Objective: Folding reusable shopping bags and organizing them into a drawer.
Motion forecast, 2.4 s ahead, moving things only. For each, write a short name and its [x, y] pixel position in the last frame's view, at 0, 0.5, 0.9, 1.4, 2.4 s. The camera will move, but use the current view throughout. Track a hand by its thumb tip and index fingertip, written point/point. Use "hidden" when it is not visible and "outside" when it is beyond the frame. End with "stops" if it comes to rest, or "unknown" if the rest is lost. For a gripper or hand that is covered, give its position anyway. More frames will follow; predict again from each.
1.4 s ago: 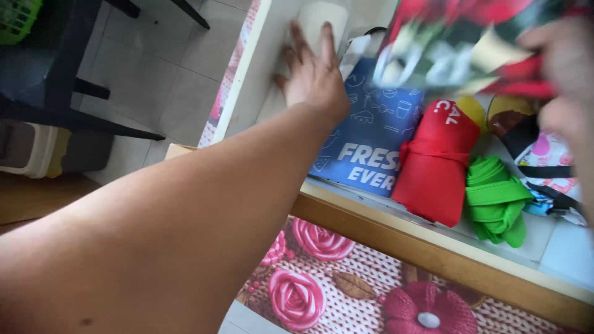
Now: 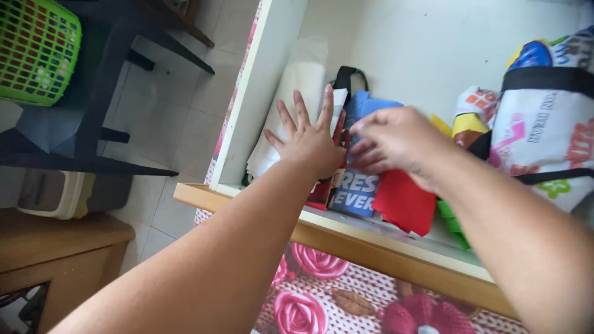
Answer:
roll of translucent white plastic bags: [292, 107] [290, 93] [290, 93] [293, 84] [369, 90]
white folded bag with black lettering: [337, 109] [337, 109] [337, 109] [337, 109] [298, 102]
left hand: [343, 150]/[328, 89] [343, 160]/[315, 95] [327, 174]/[307, 138] [289, 132]/[270, 126] [325, 134]/[282, 107]
right hand: [361, 129]/[355, 138] [434, 130]/[427, 125] [337, 119]/[335, 126] [288, 125]/[301, 123] [375, 76]/[367, 52]

